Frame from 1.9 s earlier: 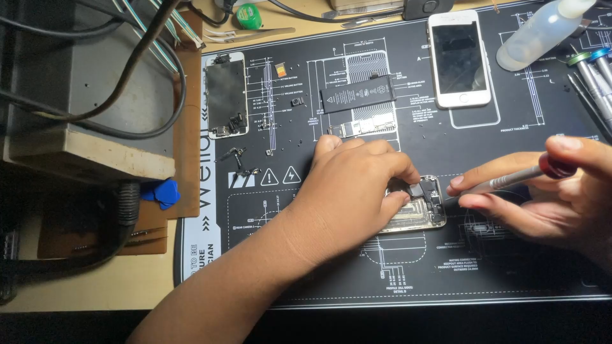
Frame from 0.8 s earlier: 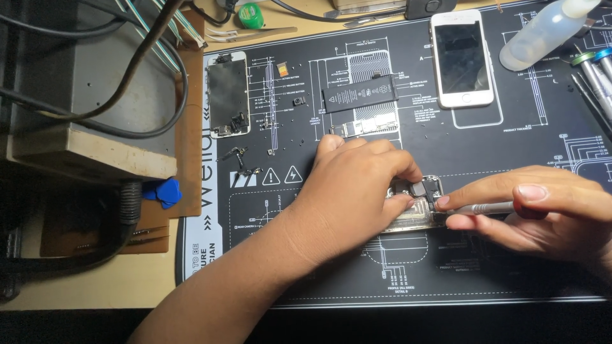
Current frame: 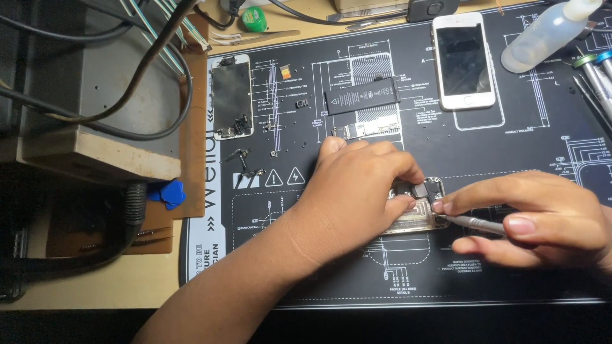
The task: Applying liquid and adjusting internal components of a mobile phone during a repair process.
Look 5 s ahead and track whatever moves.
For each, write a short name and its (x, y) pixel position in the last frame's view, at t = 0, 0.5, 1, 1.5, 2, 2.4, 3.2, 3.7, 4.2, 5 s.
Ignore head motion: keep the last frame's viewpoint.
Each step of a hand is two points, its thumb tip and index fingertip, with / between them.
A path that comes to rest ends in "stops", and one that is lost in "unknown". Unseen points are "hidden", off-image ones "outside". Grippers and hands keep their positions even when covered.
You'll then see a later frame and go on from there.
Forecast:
silver screwdriver with red cap: (486, 226) (486, 230) (490, 229) (491, 226) (497, 219) (498, 214) (495, 214) (506, 199) (493, 198) (498, 188)
right hand: (471, 250)/(453, 211) (504, 229)/(441, 205) (478, 241)/(454, 205) (472, 238)/(453, 210) (478, 226)/(453, 205) (475, 222)/(454, 205) (460, 238)/(452, 200) (499, 206)/(458, 201) (468, 213)/(509, 163) (468, 210)/(520, 148)

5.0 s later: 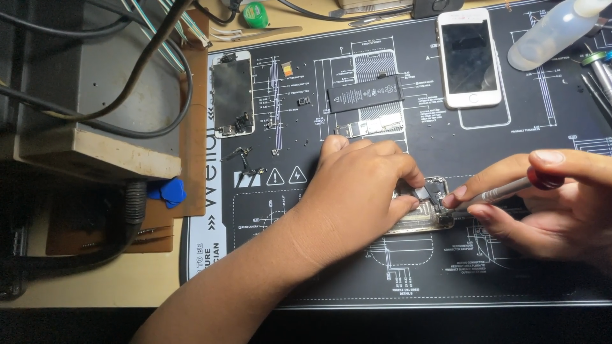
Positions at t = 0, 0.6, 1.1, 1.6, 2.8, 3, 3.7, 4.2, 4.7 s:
silver screwdriver with red cap: (505, 189) (558, 147) (561, 149) (557, 147) (563, 132) (552, 126) (553, 123) (541, 216) (514, 232)
opened phone rear housing: (415, 215) (443, 215) (450, 210) hidden (416, 216) (416, 216) (416, 216) (422, 214) (411, 209)
left hand: (418, 203)/(416, 190) (435, 217)/(440, 215) (436, 197)/(431, 219) (458, 198)/(440, 228) (421, 154)/(411, 150) (414, 148)/(420, 156) (427, 138)/(425, 151) (420, 244)/(413, 188) (409, 235)/(393, 191)
right hand: (473, 211)/(528, 148) (519, 150)/(512, 153) (522, 151)/(509, 153) (525, 147)/(511, 152) (534, 133)/(520, 139) (520, 128)/(516, 134) (517, 125)/(516, 133) (519, 213)/(486, 204) (494, 236)/(470, 216)

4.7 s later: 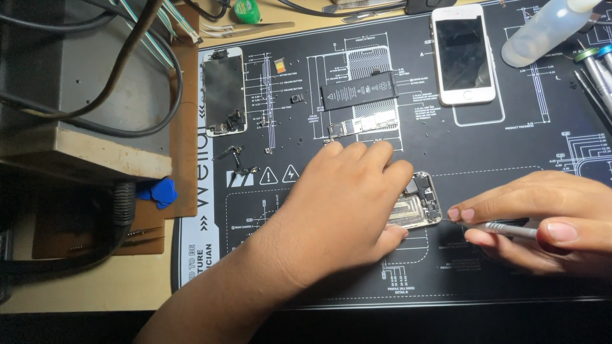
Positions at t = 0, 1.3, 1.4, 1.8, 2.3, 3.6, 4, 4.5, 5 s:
silver screwdriver with red cap: (510, 230) (496, 230) (494, 243) (489, 230) (489, 219) (524, 131) (520, 133) (539, 198) (554, 184)
right hand: (490, 234)/(466, 214) (491, 238)/(461, 215) (526, 252)/(446, 226) (477, 239)/(453, 213) (463, 235)/(462, 208) (487, 149)/(499, 122) (485, 149)/(496, 128) (483, 182)/(477, 177) (501, 177)/(491, 169)

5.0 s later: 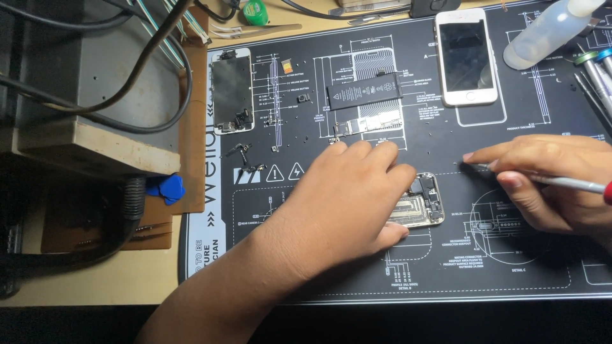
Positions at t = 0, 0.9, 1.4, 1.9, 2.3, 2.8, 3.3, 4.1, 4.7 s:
silver screwdriver with red cap: (555, 182) (529, 212) (515, 211) (516, 204) (513, 202) (506, 201) (495, 186) (477, 143) (480, 146)
left hand: (403, 235)/(395, 188) (404, 236)/(393, 183) (404, 239)/(388, 187) (387, 189)/(386, 197) (395, 209)/(386, 192) (395, 222)/(426, 173) (394, 213)/(405, 190) (395, 209)/(402, 188) (395, 204)/(403, 184)
right hand: (503, 175)/(494, 167) (478, 218)/(465, 203) (525, 197)/(464, 206) (527, 190)/(468, 196) (518, 189)/(464, 197) (513, 191)/(462, 200) (460, 203)/(454, 186) (462, 179)/(487, 102) (464, 185)/(491, 109)

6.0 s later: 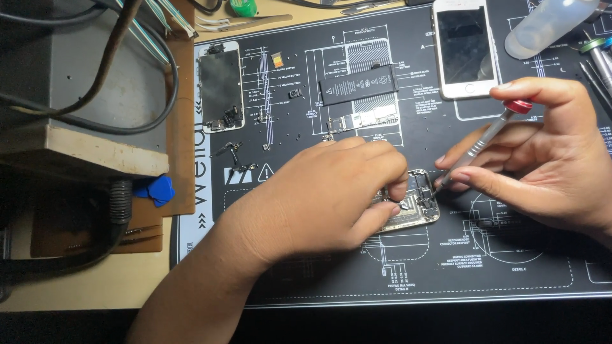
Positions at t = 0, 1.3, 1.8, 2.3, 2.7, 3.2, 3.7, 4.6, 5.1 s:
silver screwdriver with red cap: (481, 142) (505, 209) (514, 126) (518, 126) (525, 135) (544, 123) (541, 169) (535, 270) (473, 241)
opened phone rear housing: (405, 209) (387, 213) (387, 213) (387, 213) (387, 213) (403, 210) (415, 208) (412, 212) (411, 244)
small black loudspeaker module: hidden (457, 180) (483, 111) (480, 124) (475, 117) (470, 113) stops
left hand: (390, 209)/(389, 200) (457, 190)/(460, 133) (415, 162)/(411, 134) (414, 170)/(411, 138) (410, 169)/(406, 140) (404, 196)/(402, 175) (395, 233)/(402, 191) (421, 240)/(386, 210) (403, 191)/(389, 203)
right hand: (465, 181)/(498, 100) (467, 206)/(461, 159) (477, 131)/(482, 93) (484, 143)/(489, 99) (485, 136)/(491, 112) (507, 123)/(503, 103) unknown

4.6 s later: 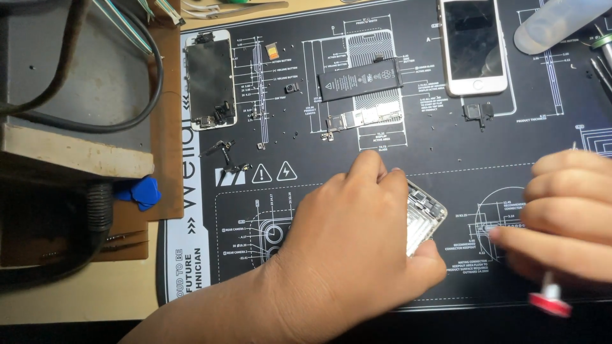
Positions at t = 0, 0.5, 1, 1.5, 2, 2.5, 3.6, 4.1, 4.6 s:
silver screwdriver with red cap: (552, 282) (486, 250) (490, 241) (492, 248) (490, 252) (493, 251) (547, 95) (583, 119) (583, 119)
opened phone rear housing: (421, 218) (421, 253) (419, 249) (416, 248) (414, 246) (412, 235) (409, 241) (405, 243) (401, 245)
translucent plastic squeeze bottle: (557, 21) (557, 21) (557, 21) (557, 21) (557, 21) (557, 21) (557, 21) (557, 21) (599, 16)
left hand: (430, 249)/(391, 215) (413, 197)/(395, 208) (381, 200)/(392, 211) (398, 225)/(388, 214) (391, 229)/(385, 216) (391, 197)/(390, 206) (374, 202)/(376, 220) (376, 196)/(379, 216) (374, 191)/(379, 209)
right hand: (512, 252)/(501, 228) (467, 220)/(437, 193) (467, 215)/(438, 190) (477, 214)/(447, 197) (482, 220)/(442, 201) (479, 218)/(442, 199) (544, 95)/(572, 69) (557, 33)/outside (584, 35)/outside

